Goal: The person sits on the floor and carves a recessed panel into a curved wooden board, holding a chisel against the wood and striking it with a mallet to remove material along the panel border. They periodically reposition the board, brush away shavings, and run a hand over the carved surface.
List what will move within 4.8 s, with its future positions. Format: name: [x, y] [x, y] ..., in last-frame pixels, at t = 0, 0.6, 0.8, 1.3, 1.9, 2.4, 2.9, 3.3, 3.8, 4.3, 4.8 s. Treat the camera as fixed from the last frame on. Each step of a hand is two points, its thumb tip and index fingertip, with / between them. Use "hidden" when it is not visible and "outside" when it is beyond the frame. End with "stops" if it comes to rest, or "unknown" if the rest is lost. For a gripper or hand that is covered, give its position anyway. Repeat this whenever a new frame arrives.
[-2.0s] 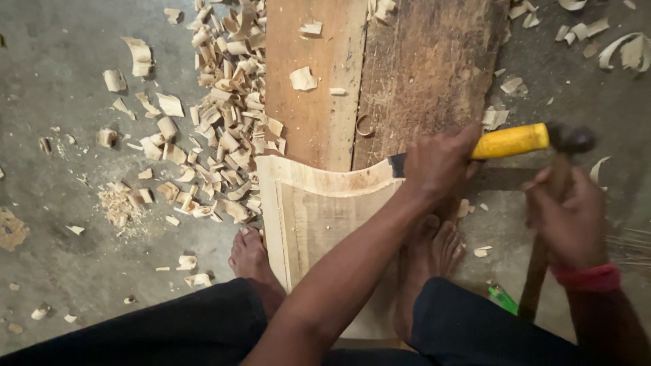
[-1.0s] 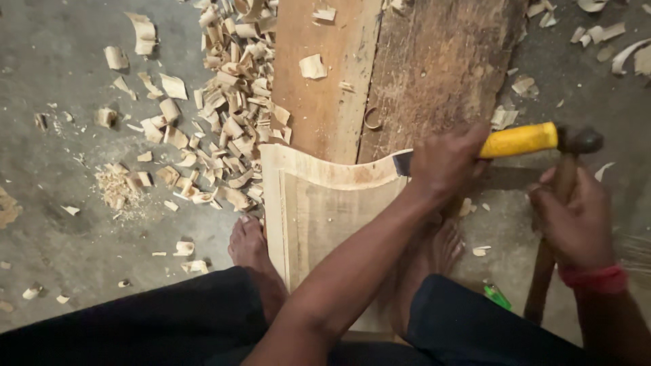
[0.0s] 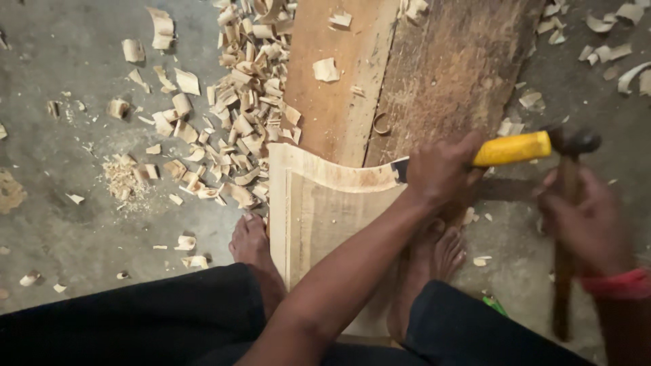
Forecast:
yellow-handled chisel: [472, 156] [466, 158] [466, 157] [459, 159] [454, 160] [450, 165] [448, 167] [445, 170] [435, 171] [430, 172] [419, 175]
wooden-handled hammer: [567, 201] [544, 204] [593, 194] [548, 205] [571, 202] [540, 218] [587, 207] [586, 215] [524, 230] [589, 214] [497, 232]
left hand: [487, 165]/[480, 143] [481, 167]/[472, 149] [480, 165]/[469, 150] [477, 167]/[464, 150] [467, 170]/[458, 154] [464, 173]/[458, 154] [460, 177]/[455, 157] [454, 181]/[448, 163] [445, 182]/[443, 163] [438, 184]/[436, 164] [429, 184]/[426, 166]
right hand: [538, 190]/[549, 181] [534, 193]/[544, 183] [561, 177]/[572, 169] [533, 192]/[540, 187] [556, 177]/[558, 183] [531, 212]/[531, 204] [554, 194]/[562, 197] [566, 196]/[564, 190] [509, 220]/[515, 215] [547, 201]/[549, 202] [486, 223]/[491, 217]

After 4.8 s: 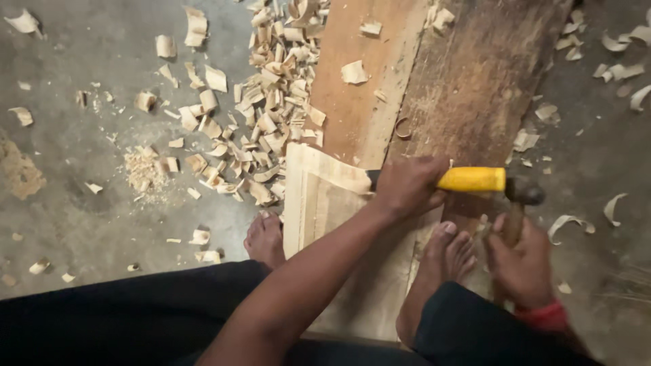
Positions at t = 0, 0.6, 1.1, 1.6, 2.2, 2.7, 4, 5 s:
yellow-handled chisel: [436, 180] [432, 180] [335, 148] [275, 184] [294, 166] [299, 158] [485, 212] [482, 209]
wooden-handled hammer: [511, 239] [520, 244] [496, 236] [498, 239] [503, 224] [504, 223] [533, 304] [526, 279]
left hand: [446, 189]/[443, 172] [437, 191]/[432, 176] [344, 163]/[345, 148] [291, 191]/[326, 181] [309, 177]/[343, 164] [305, 165]/[348, 159] [491, 227]/[494, 206] [486, 224]/[490, 203]
right hand: [500, 229]/[505, 224] [555, 235]/[545, 228] [483, 237]/[495, 216] [473, 231]/[495, 225] [492, 195]/[496, 207] [488, 192]/[492, 209] [523, 294]/[540, 282] [524, 268]/[552, 263]

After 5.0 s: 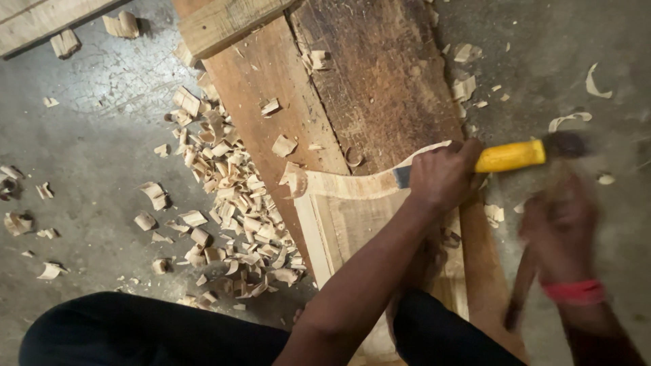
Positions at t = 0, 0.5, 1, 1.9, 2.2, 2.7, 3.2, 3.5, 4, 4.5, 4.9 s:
yellow-handled chisel: [470, 164] [468, 162] [460, 162] [455, 162] [452, 163] [445, 166] [432, 169] [452, 163] [442, 164] [435, 167] [432, 168]
wooden-handled hammer: [549, 203] [570, 196] [532, 207] [566, 195] [584, 196] [527, 212] [581, 197] [568, 204] [526, 208] [550, 200] [525, 211]
left hand: [483, 174]/[473, 154] [482, 169]/[472, 152] [477, 171]/[465, 151] [467, 170]/[459, 152] [464, 172]/[455, 156] [458, 170]/[454, 151] [444, 176]/[438, 159] [460, 170]/[456, 153] [456, 174]/[446, 154] [449, 174]/[436, 159] [444, 176]/[431, 164]
right hand: [540, 195]/[562, 175] [533, 196]/[552, 173] [531, 201]/[548, 169] [535, 192]/[565, 154] [542, 192]/[565, 184] [517, 204]/[531, 170] [555, 197]/[572, 185] [545, 202]/[558, 196] [509, 205]/[527, 172] [519, 197]/[537, 185] [517, 200]/[530, 199]

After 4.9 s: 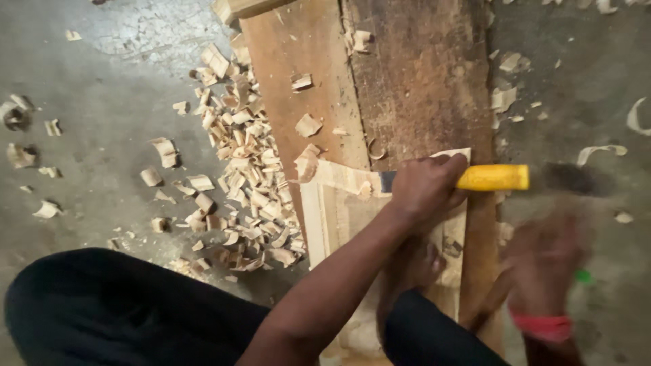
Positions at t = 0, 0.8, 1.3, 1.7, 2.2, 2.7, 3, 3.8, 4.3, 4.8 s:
yellow-handled chisel: [454, 179] [442, 181] [437, 182] [430, 182] [418, 182] [413, 183] [401, 184] [459, 183] [457, 180] [451, 181]
wooden-handled hammer: [539, 239] [512, 246] [572, 243] [572, 240] [488, 248] [529, 248] [509, 256] [553, 267] [535, 241] [516, 238]
left hand: [464, 189]/[454, 174] [457, 189]/[449, 172] [450, 192]/[439, 176] [445, 192]/[430, 179] [436, 190]/[423, 178] [430, 194]/[422, 176] [419, 199]/[415, 176] [482, 196]/[476, 170] [466, 189]/[462, 164] [459, 194]/[451, 171]
right hand: [534, 226]/[548, 228] [499, 243]/[527, 210] [532, 235]/[557, 214] [526, 225]/[547, 224] [498, 241]/[531, 205] [489, 237]/[512, 225] [478, 242]/[504, 212] [532, 260]/[557, 229] [511, 233]/[542, 201] [503, 228]/[534, 207]

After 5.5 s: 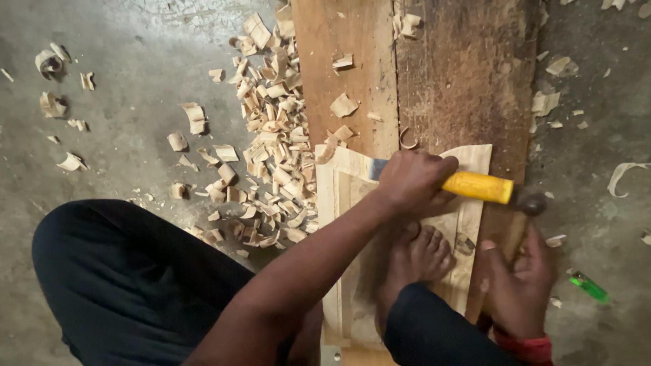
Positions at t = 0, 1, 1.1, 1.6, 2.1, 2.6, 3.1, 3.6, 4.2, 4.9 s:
yellow-handled chisel: [441, 180] [433, 179] [433, 179] [428, 178] [423, 179] [420, 177] [411, 179] [406, 177] [434, 188] [411, 168]
wooden-handled hammer: [510, 254] [511, 254] [509, 251] [537, 256] [493, 244] [555, 251] [484, 249] [544, 253] [568, 254] [485, 236]
left hand: [459, 194]/[447, 177] [443, 189]/[437, 174] [442, 189]/[437, 174] [441, 192]/[433, 174] [436, 191]/[430, 175] [432, 190]/[423, 175] [426, 195]/[423, 176] [416, 189]/[412, 173] [441, 206]/[437, 184] [424, 179]/[417, 162]
right hand: [487, 244]/[512, 222] [483, 242]/[509, 220] [485, 242]/[511, 220] [498, 243]/[522, 226] [490, 240]/[520, 216] [508, 240]/[531, 240] [472, 242]/[492, 218] [490, 241]/[513, 228] [540, 257]/[563, 234] [482, 242]/[509, 219]

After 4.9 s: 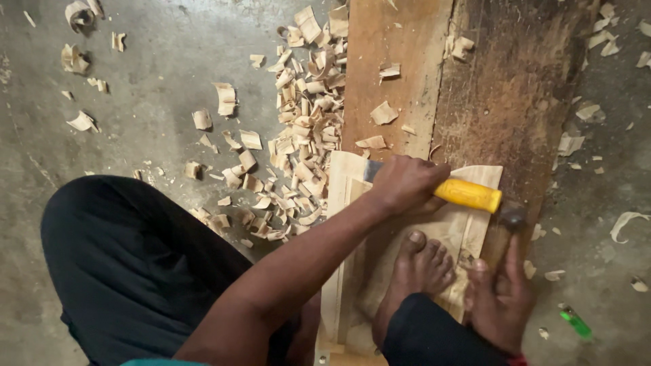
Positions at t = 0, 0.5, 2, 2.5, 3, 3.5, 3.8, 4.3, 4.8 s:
yellow-handled chisel: [433, 186] [431, 184] [418, 177] [414, 176] [409, 175] [388, 174] [446, 219] [411, 171] [406, 173]
wooden-handled hammer: [494, 262] [537, 264] [520, 243] [510, 242] [494, 241] [471, 236] [533, 238] [542, 242] [476, 233]
left hand: [444, 199]/[439, 181] [442, 196]/[435, 179] [432, 190]/[425, 175] [428, 185]/[421, 172] [420, 187]/[412, 171] [400, 186]/[394, 172] [448, 239]/[448, 212] [425, 183]/[414, 167] [419, 184]/[409, 170]
right hand: [492, 267]/[519, 249] [498, 258]/[518, 248] [484, 244]/[506, 221] [480, 242]/[511, 210] [474, 244]/[505, 212] [454, 243]/[477, 203] [510, 238]/[543, 201] [516, 242]/[555, 210] [468, 237]/[500, 206]

